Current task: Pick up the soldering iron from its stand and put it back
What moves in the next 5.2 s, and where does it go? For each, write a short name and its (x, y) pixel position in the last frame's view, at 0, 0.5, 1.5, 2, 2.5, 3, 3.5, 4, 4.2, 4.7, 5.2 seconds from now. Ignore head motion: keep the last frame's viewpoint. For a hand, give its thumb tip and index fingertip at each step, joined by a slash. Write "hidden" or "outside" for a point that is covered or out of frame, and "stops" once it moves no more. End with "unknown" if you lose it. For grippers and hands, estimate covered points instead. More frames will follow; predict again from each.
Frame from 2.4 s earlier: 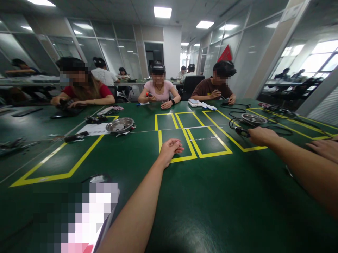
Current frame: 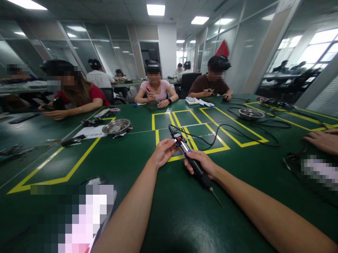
black corded soldering iron / electric screwdriver: (191, 160) (191, 159) (190, 160) (192, 160) (227, 143) (249, 133) (242, 131) (193, 144) (185, 155) (186, 159) (187, 158)
left hand: (174, 142)/(174, 143) (173, 142)/(171, 144) (173, 143)/(171, 145) (176, 140)/(174, 144) (179, 145)/(176, 142) (180, 145)/(178, 143) (179, 145)/(178, 143) (169, 138)/(172, 141) (163, 136)/(170, 141) (172, 140)/(170, 144) (170, 141)/(170, 142)
right hand: (188, 153)/(187, 156) (187, 153)/(183, 155) (187, 154)/(184, 157) (187, 153)/(185, 156) (219, 138)/(222, 141) (251, 136)/(251, 134) (237, 135)/(241, 133) (186, 137)/(188, 140) (180, 148)/(180, 152) (183, 152)/(181, 155) (184, 152)/(182, 155)

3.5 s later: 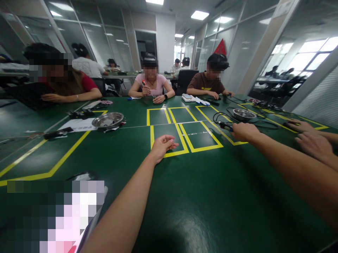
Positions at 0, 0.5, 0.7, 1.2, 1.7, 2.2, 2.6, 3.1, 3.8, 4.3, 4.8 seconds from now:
black corded soldering iron / electric screwdriver: (236, 129) (189, 140) (180, 151) (182, 155) stops
left hand: (174, 141)/(174, 139) (165, 133)/(167, 137) (159, 131)/(166, 137) (167, 136)/(166, 139) (166, 136)/(166, 137) (165, 136)/(167, 137) (168, 137)/(167, 138) (168, 137)/(166, 140) (167, 138)/(166, 138) (167, 136)/(169, 136) (169, 137)/(171, 136)
right hand: (231, 133)/(235, 131) (182, 133)/(184, 136) (176, 143)/(176, 147) (179, 148)/(177, 151) stops

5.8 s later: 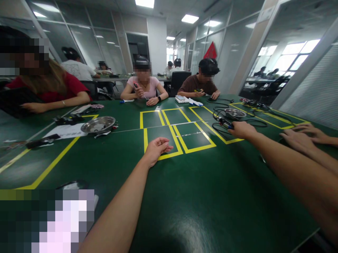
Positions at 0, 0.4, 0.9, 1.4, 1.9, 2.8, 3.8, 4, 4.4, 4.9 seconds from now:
black corded soldering iron / electric screwdriver: (237, 129) (227, 129) (228, 129) (185, 136) (176, 156) stops
left hand: (169, 144)/(168, 142) (168, 143)/(168, 141) (169, 145)/(168, 141) (161, 137)/(163, 139) (162, 139)/(162, 142) (160, 139)/(162, 140) (153, 137)/(158, 140) (144, 138)/(156, 139) (159, 141)/(160, 142) (158, 140)/(158, 142)
right hand: (228, 132)/(232, 130) (226, 132)/(225, 132) (225, 133)/(227, 132) (179, 132)/(181, 134) (171, 151)/(170, 153) (174, 150)/(173, 155) (173, 150)/(172, 156) (174, 150)/(172, 155) (172, 152)/(171, 158) (173, 152)/(171, 154)

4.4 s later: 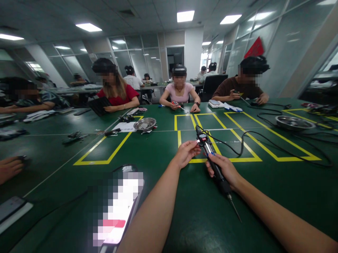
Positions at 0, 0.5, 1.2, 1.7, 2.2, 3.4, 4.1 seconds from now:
black corded soldering iron / electric screwdriver: (212, 162) (214, 160) (214, 160) (218, 160) (292, 144) (217, 149) (210, 160)
left hand: (197, 143)/(197, 144) (196, 141)/(195, 143) (197, 143)/(196, 144) (202, 145)/(198, 142) (200, 143)/(200, 145) (191, 138)/(194, 142) (196, 140)/(194, 144)
right hand: (211, 155)/(208, 161) (212, 155)/(208, 158) (212, 155)/(210, 158) (214, 155)/(213, 157) (276, 141)/(284, 141) (210, 144)/(211, 146) (206, 155)/(205, 158)

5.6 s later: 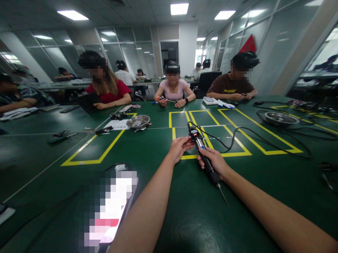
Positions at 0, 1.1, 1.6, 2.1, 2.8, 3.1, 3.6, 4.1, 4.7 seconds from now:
black corded soldering iron / electric screwdriver: (204, 155) (205, 155) (205, 155) (206, 155) (281, 140) (278, 136) (211, 147) (206, 155) (207, 154)
left hand: (189, 138)/(188, 140) (188, 136)/(189, 138) (189, 137)/(188, 139) (189, 139)/(189, 140) (196, 141)/(194, 142) (197, 141)/(195, 141) (190, 135)/(190, 137) (192, 137)/(190, 140) (190, 138)/(190, 139)
right hand: (201, 149)/(200, 154) (202, 148)/(200, 152) (202, 149)/(200, 152) (202, 150)/(199, 152) (270, 141)/(277, 139) (268, 136)/(278, 136) (205, 141)/(206, 144) (202, 149)/(200, 151) (204, 149)/(201, 151)

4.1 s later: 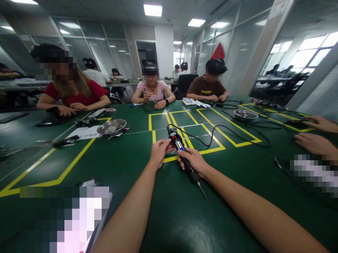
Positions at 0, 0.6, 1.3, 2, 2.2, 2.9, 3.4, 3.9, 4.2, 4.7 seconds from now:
black corded soldering iron / electric screwdriver: (184, 156) (184, 156) (185, 155) (186, 156) (191, 153) (243, 130) (238, 132) (193, 141) (180, 153) (182, 160)
left hand: (170, 140)/(169, 143) (168, 141)/(168, 142) (169, 142)/(170, 142) (172, 142)/(170, 143) (173, 143)/(171, 142) (173, 144)/(171, 142) (174, 146)/(171, 142) (167, 141)/(167, 141) (158, 136)/(164, 141) (167, 140)/(168, 146)
right hand: (179, 151)/(178, 153) (181, 151)/(179, 153) (182, 152)/(181, 154) (181, 154)/(181, 155) (187, 150)/(188, 151) (240, 134)/(242, 131) (234, 136)/(236, 134) (186, 137)/(188, 138) (174, 150)/(175, 153) (176, 156)/(177, 158)

